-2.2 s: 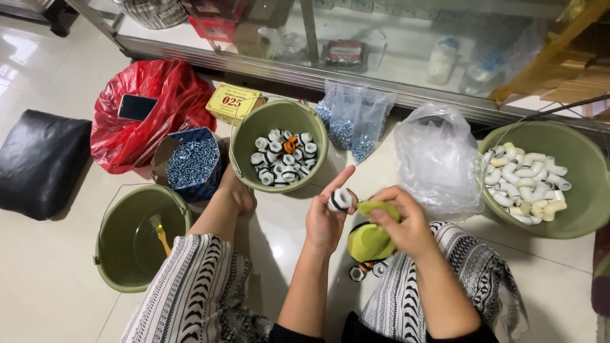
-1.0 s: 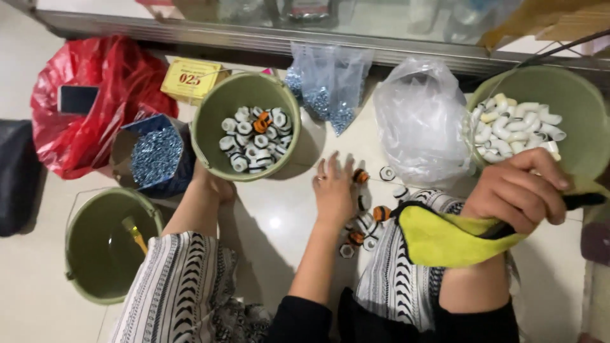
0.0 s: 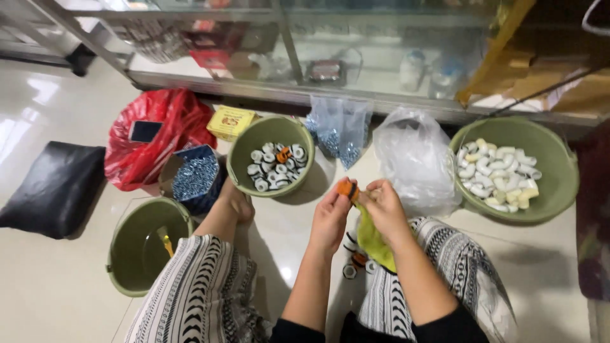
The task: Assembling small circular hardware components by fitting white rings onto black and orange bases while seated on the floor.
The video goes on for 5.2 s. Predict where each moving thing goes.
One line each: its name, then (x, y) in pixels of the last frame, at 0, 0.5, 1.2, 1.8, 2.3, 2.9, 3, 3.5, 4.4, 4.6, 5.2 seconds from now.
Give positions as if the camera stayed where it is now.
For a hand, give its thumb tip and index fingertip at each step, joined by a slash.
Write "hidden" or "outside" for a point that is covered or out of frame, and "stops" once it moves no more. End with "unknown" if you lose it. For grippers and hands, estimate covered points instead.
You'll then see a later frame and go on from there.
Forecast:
yellow-green cloth: (374, 240) (371, 316) outside outside outside (306, 341) (293, 298) (311, 254) (358, 270) (351, 267) (337, 265)
orange fitting with black ring: (348, 190) (362, 251) outside outside outside (281, 292) (290, 280) (310, 279) (276, 176) stops
white fitting with black ring: (388, 203) (388, 203) (388, 203) (388, 203) (388, 203) (388, 203) (388, 203) (388, 203) (372, 200) (368, 199) (301, 252)
left hand: (345, 196)/(346, 180) (363, 282)/(360, 238) outside outside outside (266, 315)/(252, 298) (266, 294)/(259, 276) (297, 274)/(302, 252) (393, 211)/(385, 197) (373, 206)/(371, 191) (293, 248)/(301, 257)
right hand: (358, 194)/(369, 188) (374, 262)/(385, 268) outside outside outside (298, 330)/(300, 309) (282, 294)/(277, 290) (299, 280)/(299, 278) (377, 255)/(376, 260) (377, 239)/(369, 243) (311, 263)/(313, 256)

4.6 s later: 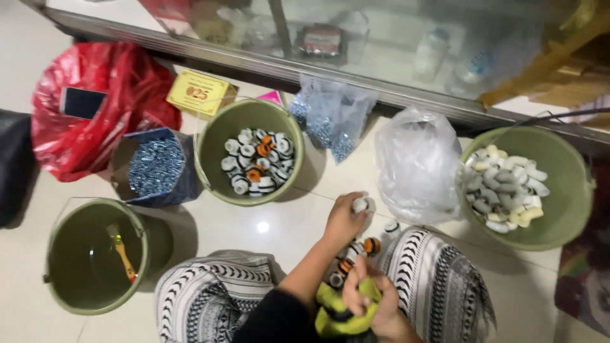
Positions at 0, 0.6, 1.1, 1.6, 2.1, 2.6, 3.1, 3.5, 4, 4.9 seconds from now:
yellow-green cloth: (343, 310) (323, 280) (302, 290) (311, 297) (313, 297) (307, 279) (301, 279) (300, 336) outside (340, 339)
white fitting with black ring: (360, 205) (287, 267) (293, 273) (283, 262) (300, 264) (268, 248) (286, 244) hidden hidden hidden
left hand: (365, 213)/(363, 195) (276, 263)/(284, 271) (281, 264)/(294, 274) (272, 256)/(282, 260) (302, 268)/(304, 254) (249, 243)/(274, 242) (290, 257)/(281, 236) (291, 214)/(267, 189) (361, 290)/(373, 256) (388, 249)/(412, 236)
right hand: (373, 279)/(364, 279) (295, 277)/(297, 267) (299, 287)/(291, 276) (283, 270)/(286, 263) (312, 259)/(311, 264) (313, 245)/(313, 233) (293, 256)/(301, 239) outside outside (345, 327)/(340, 336)

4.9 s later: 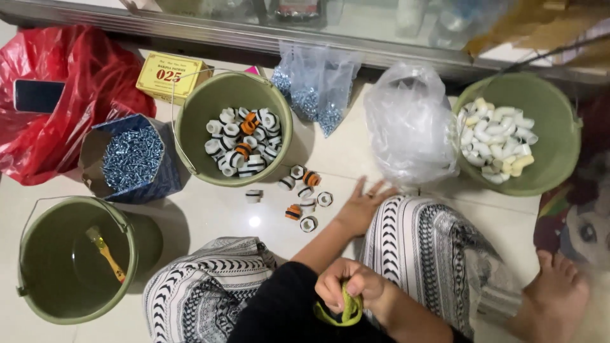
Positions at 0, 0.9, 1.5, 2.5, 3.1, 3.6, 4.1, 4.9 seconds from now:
yellow-green cloth: (343, 307) (356, 281) (323, 253) (296, 257) (295, 252) (306, 255) (300, 243) (301, 252)
white fitting with black ring: (254, 195) (254, 195) hidden (258, 231) (260, 232) (262, 228) (259, 216) (272, 235)
left hand: (381, 216)/(404, 200) (393, 211)/(402, 197) (237, 224)/(237, 209) (255, 207)/(276, 211) (266, 213)/(271, 218) (276, 223)/(276, 217) (287, 215)/(271, 201) (295, 238)/(294, 216)
right hand: (347, 294)/(343, 304) (360, 269)/(361, 277) (328, 211)/(333, 219) (280, 229)/(278, 229) (285, 224)/(283, 220) (289, 228)/(297, 220) (302, 211)/(303, 204) (295, 225)/(296, 222)

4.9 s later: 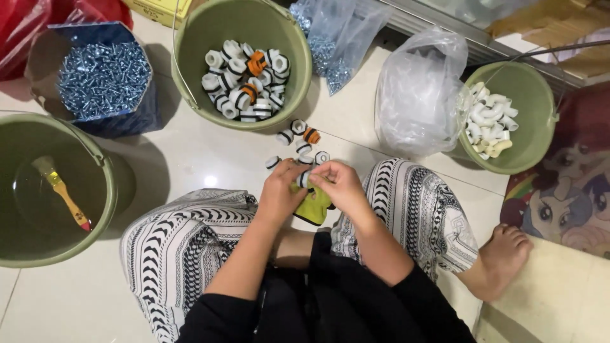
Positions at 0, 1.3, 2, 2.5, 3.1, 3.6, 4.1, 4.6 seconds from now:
yellow-green cloth: (314, 203) (312, 197) (311, 195) (310, 196) (309, 196) stops
white fitting with black ring: (304, 179) (306, 166) (307, 160) (305, 161) (306, 160) (293, 152) hidden hidden
white fitting with black ring: (273, 163) hidden hidden hidden hidden hidden (278, 164) (281, 150)
left hand: (305, 190)/(308, 168) (312, 179)/(305, 149) (310, 172)/(307, 149) (310, 169)/(305, 159) (307, 168)/(306, 156) (302, 165)/(289, 143) (277, 178)/(276, 159) (273, 144)/(279, 142)
right hand: (310, 176)/(310, 173) (319, 163)/(322, 162) (321, 161)/(326, 160) (315, 165)/(322, 163) (313, 165)/(320, 161) (330, 157)/(334, 156) (333, 152)/(335, 155) (322, 159)/(326, 149)

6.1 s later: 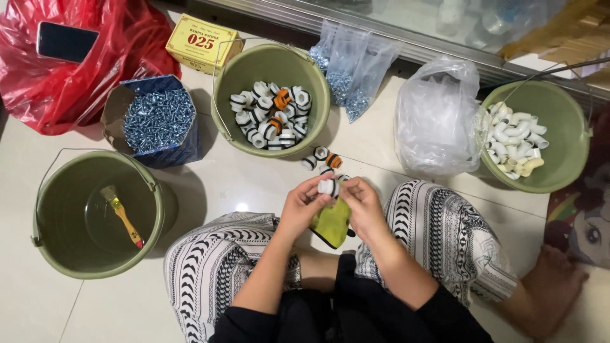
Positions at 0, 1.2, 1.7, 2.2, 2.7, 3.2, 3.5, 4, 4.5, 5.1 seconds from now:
left hand: (334, 197)/(333, 173) (341, 207)/(333, 181) (332, 202)/(320, 172) (334, 200)/(323, 176) (337, 198)/(328, 170) (339, 202)/(330, 175) (334, 196)/(332, 175) (336, 202)/(327, 179) (335, 205)/(334, 182) (295, 157)/(280, 132)
right hand: (340, 187)/(344, 184) (346, 181)/(345, 178) (333, 194)/(330, 187) (335, 189)/(335, 183) (344, 182)/(343, 176) (347, 180)/(347, 180) (335, 188)/(340, 183) (341, 185)/(346, 175) (333, 188)/(333, 182) (372, 167)/(371, 165)

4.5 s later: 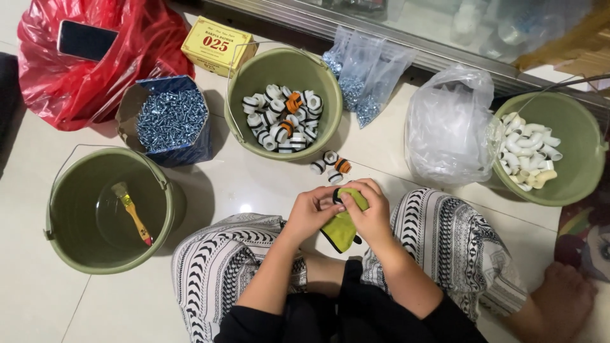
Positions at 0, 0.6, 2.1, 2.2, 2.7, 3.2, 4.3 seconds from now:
orange fitting with black ring: hidden (324, 194) (332, 189) (333, 190) (335, 192) (338, 196) (335, 177)
left hand: (344, 210)/(344, 186) (306, 161)/(292, 135) (334, 200)/(335, 179) (334, 200)/(335, 179) (336, 201)/(337, 181) (338, 204)/(342, 187) (335, 187)/(337, 169)
right hand: (343, 193)/(343, 186) (382, 173)/(381, 171) (343, 194)/(338, 189) (344, 193)/(339, 188) stops

